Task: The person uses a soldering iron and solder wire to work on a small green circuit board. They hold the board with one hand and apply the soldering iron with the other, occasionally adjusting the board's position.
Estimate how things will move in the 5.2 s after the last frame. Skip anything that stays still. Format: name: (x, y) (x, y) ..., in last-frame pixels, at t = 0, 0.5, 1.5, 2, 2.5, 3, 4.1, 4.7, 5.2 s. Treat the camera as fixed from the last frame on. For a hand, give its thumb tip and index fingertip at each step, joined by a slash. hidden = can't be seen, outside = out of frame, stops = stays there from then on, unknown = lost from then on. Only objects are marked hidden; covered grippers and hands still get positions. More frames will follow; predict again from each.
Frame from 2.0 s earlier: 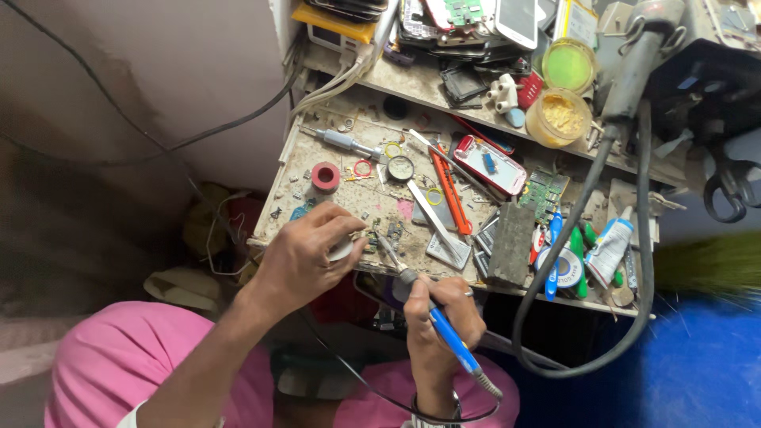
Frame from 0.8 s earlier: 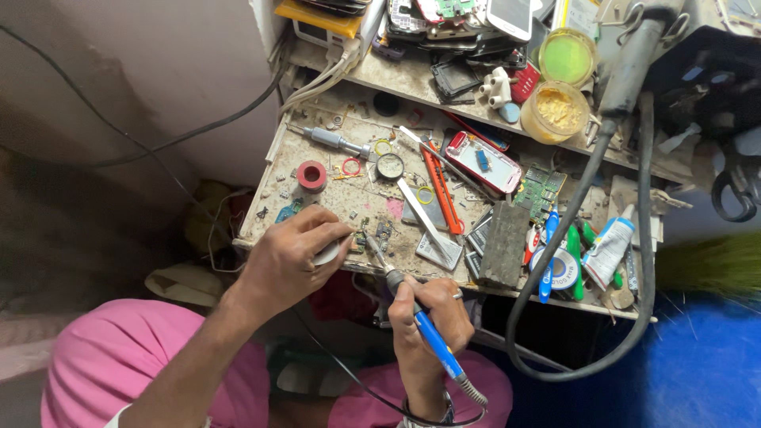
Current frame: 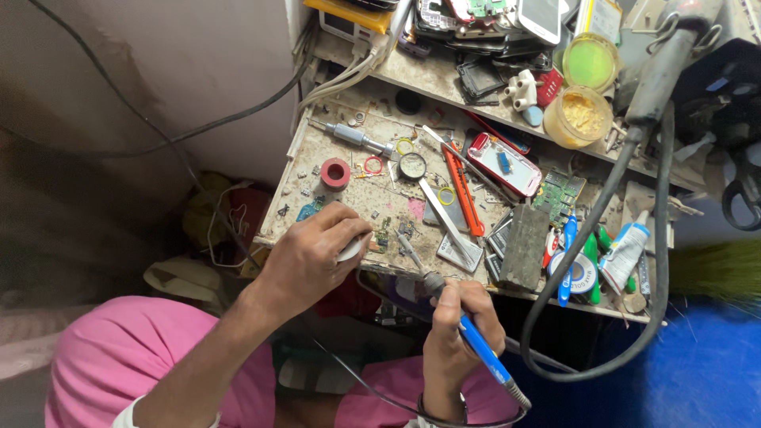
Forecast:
blue-handled soldering iron: (464, 325) (451, 312) (447, 319) (447, 319) (447, 318) (447, 316) (456, 311) (449, 314) (446, 315)
right hand: (449, 289)/(450, 293) (431, 278)/(440, 286) (428, 284)/(436, 286) (427, 284)/(437, 288) (429, 284)/(436, 289) (429, 284)/(437, 288) (439, 276)/(446, 278) (431, 277)/(438, 276) (429, 280)/(437, 281)

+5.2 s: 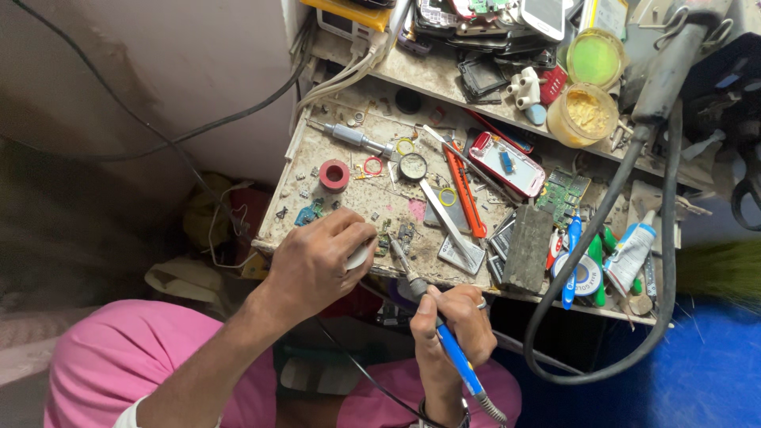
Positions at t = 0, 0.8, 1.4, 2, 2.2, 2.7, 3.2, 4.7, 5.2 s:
blue-handled soldering iron: (442, 331) (446, 331) (447, 332) (463, 332) (462, 333) (449, 327) (446, 327) (458, 325) (459, 325)
right hand: (425, 294)/(434, 296) (430, 295)/(438, 301) (431, 295)/(440, 301) (450, 299)/(455, 301) (449, 298)/(453, 300) (431, 292)/(439, 290) (426, 292)/(434, 290) (435, 290)/(446, 297) (436, 288)/(444, 297)

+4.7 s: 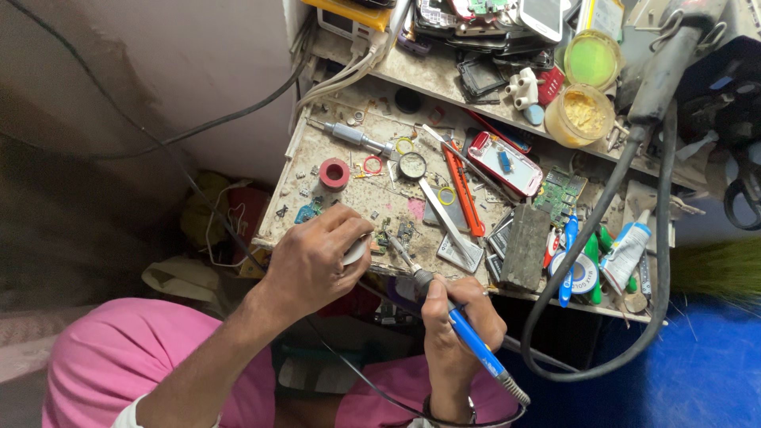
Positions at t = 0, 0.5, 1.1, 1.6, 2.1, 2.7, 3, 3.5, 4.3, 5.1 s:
blue-handled soldering iron: (455, 317) (456, 317) (456, 317) (456, 317) (456, 317) (456, 318) (467, 320) (468, 323) outside outside
small white solder spool: (354, 251) (354, 250) (354, 250) (354, 250) (354, 250) (354, 251) (347, 248) (329, 238) hidden (460, 209)
small green circuit board: (382, 240) (382, 240) (382, 240) (382, 240) (382, 240) (382, 240) (382, 240) (382, 240) hidden (363, 273)
left hand: (369, 247)/(367, 230) (370, 248)/(366, 229) (370, 247)/(366, 229) (368, 248)/(366, 230) (368, 249)/(365, 230) (368, 247)/(364, 231) (362, 236)/(357, 227) (349, 228)/(345, 222) (535, 337)/(534, 272) (342, 328)/(325, 308)
right hand: (434, 284)/(444, 291) (434, 282)/(442, 291) (434, 283)/(442, 292) (434, 284)/(441, 291) (433, 283)/(442, 292) (434, 284)/(441, 291) (454, 285)/(452, 293) (453, 288)/(452, 292) outside outside

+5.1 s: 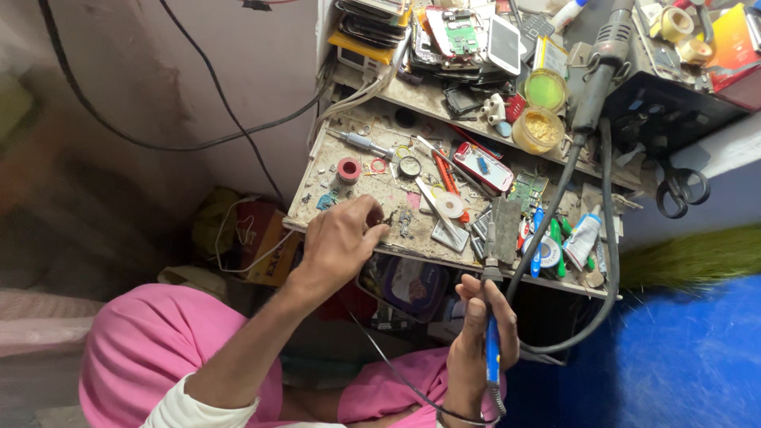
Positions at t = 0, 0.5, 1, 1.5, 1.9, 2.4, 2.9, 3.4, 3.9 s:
blue-handled soldering iron: (491, 319) (403, 224) (357, 188) (350, 179) (377, 188) (378, 191) (381, 198) (384, 195) (379, 207)
small green circuit board: (385, 224) (350, 210) (330, 198) (322, 193) (336, 188) (341, 190) stops
left hand: (386, 228)/(374, 219) (341, 213)/(340, 206) (319, 203)/(302, 188) (310, 197)/(300, 182) (324, 193)/(325, 185) (327, 198)/(328, 188) (331, 204)/(331, 193) (332, 205)/(335, 193) (325, 202)/(330, 190)
right hand: (477, 300)/(491, 284) (384, 213)/(390, 205) (341, 182)/(349, 173) (337, 179)/(340, 162) (344, 181)/(371, 171) (342, 187)/(375, 175) (347, 192)/(379, 180) (347, 191)/(384, 173) (348, 202)/(377, 188)

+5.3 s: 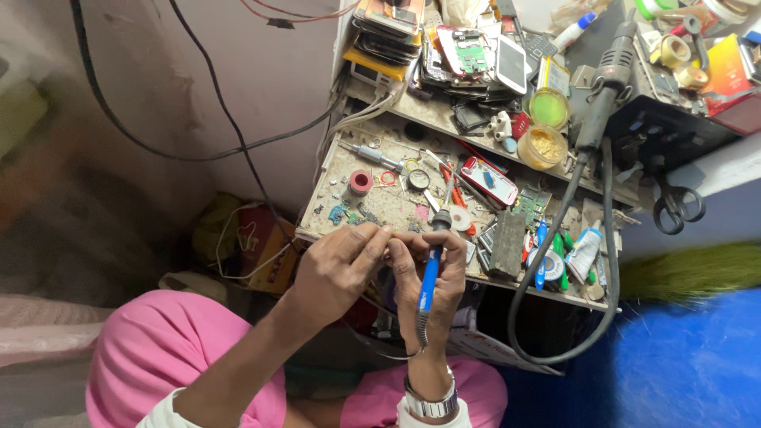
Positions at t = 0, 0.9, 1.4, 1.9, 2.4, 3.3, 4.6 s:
blue-handled soldering iron: (434, 253) (392, 256) (383, 263) (367, 263) (315, 262) (283, 246) (446, 224)
small green circuit board: hidden (340, 233) (278, 226) (269, 226) (267, 225) (254, 218) (282, 197)
left hand: (378, 257)/(387, 227) (336, 242)/(345, 251) (284, 230)/(283, 241) (277, 229)/(278, 238) (271, 228)/(274, 234) (257, 217)/(261, 227) (282, 197)/(284, 204)
right hand: (397, 245)/(423, 236) (359, 253)/(382, 241) (352, 261)/(374, 253) (334, 263)/(354, 257) (291, 263)/(303, 255) (267, 245)/(267, 240) (426, 219)/(434, 212)

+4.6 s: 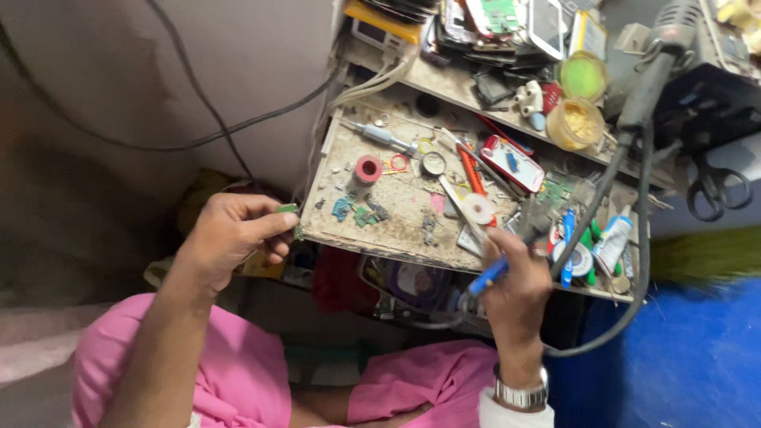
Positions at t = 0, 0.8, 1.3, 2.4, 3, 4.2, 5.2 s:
blue-handled soldering iron: (514, 252) (513, 242) (529, 229) (464, 168) (472, 167) (299, 261) (306, 272)
small green circuit board: (290, 215) (292, 218) (290, 214) (280, 208) (280, 209) (252, 208) (254, 209)
silver tweezers: (463, 210) (467, 224) (493, 235) (475, 175) (482, 166) (349, 266) (351, 277)
left hand: (290, 217)/(293, 224) (292, 220)/(294, 228) (291, 217)/(291, 226) (281, 211)/(285, 219) (280, 211)/(284, 219) (252, 208)/(251, 224) (256, 206)/(256, 221)
right hand: (485, 243)/(497, 236) (483, 251)/(497, 236) (491, 235)/(503, 207) (432, 163)/(444, 157) (447, 157)/(453, 155) (267, 253)/(270, 247) (279, 264)/(269, 258)

